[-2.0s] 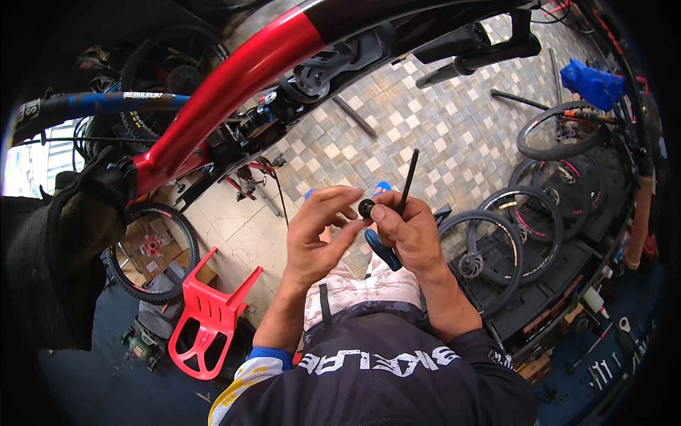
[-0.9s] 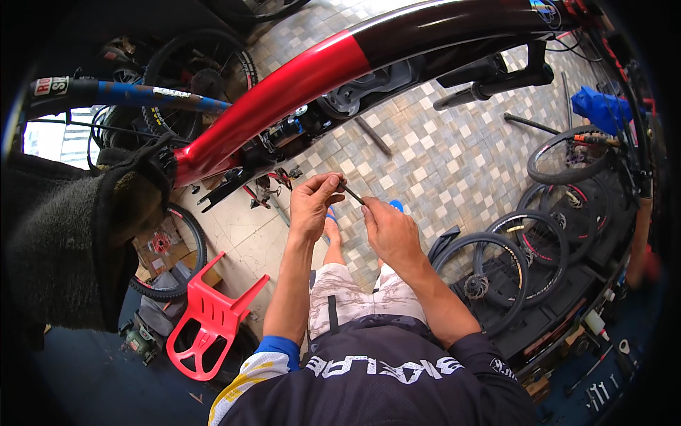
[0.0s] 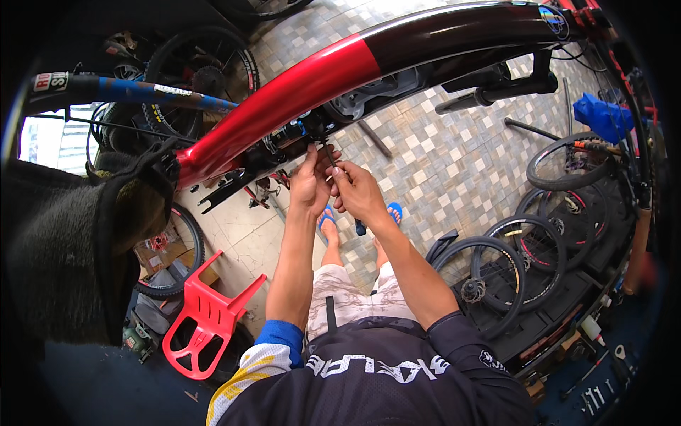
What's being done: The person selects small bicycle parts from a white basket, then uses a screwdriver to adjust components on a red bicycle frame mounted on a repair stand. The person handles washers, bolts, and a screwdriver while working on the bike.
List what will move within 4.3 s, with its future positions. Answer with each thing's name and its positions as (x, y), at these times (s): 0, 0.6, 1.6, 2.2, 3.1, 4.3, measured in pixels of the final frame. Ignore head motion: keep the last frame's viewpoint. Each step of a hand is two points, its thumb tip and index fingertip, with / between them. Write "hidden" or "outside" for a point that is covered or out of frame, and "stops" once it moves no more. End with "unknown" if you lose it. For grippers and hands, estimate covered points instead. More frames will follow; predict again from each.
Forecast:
left hand: (313, 148)/(331, 150) (333, 153)/(332, 157) (333, 152)/(337, 153) (335, 161)/(344, 157) (344, 156)/(336, 160) (344, 157)/(346, 152)
right hand: (335, 170)/(328, 175) (336, 185)/(348, 181) (369, 219)/(377, 192) (373, 213)/(361, 207) (367, 234)/(373, 208) (371, 208)/(374, 199)

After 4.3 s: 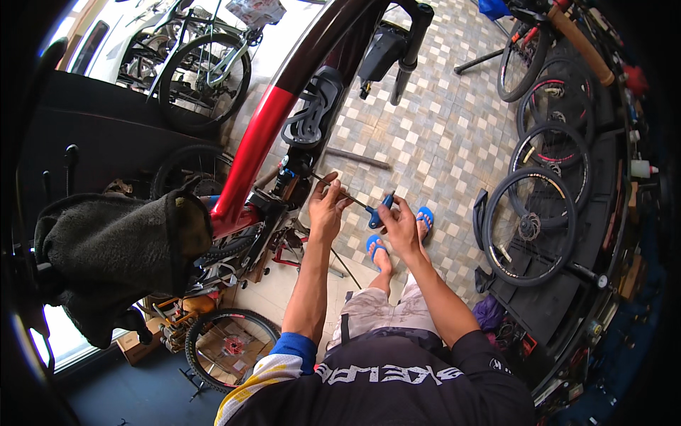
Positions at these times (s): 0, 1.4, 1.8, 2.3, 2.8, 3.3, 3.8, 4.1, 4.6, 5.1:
blue T-handle hex key: (359, 202) (354, 201) (355, 200) (353, 200) (401, 217) (463, 301) (457, 361) (454, 391) outside outside
left hand: (335, 182)/(336, 178) (331, 187)/(337, 179) (320, 225)/(326, 218) (272, 238)/(262, 234) (282, 239)/(271, 232) (372, 309)/(366, 303) (400, 349)/(397, 342) (394, 341)/(389, 335) (404, 362)/(393, 358) outside
right hand: (381, 207)/(381, 200) (375, 227)/(374, 204) (372, 212)/(376, 204) (371, 211)/(377, 198) (406, 222)/(410, 213) (452, 300)/(455, 299) (447, 360)/(452, 357) (442, 387)/(449, 380) outside outside

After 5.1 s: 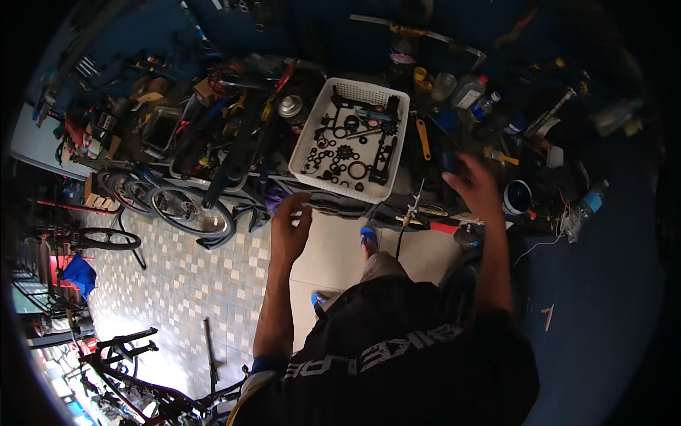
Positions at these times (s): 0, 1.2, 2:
blue T-handle hex key: (452, 162) (441, 103) hidden
black suspension linkage part: (382, 160) (382, 160) (343, 110)
left hand: (310, 213)/(308, 199) (373, 180)/(365, 166) (322, 96)/(310, 81)
right hand: (443, 179)/(447, 157) (386, 123)/(380, 108) (346, 130)/(334, 113)

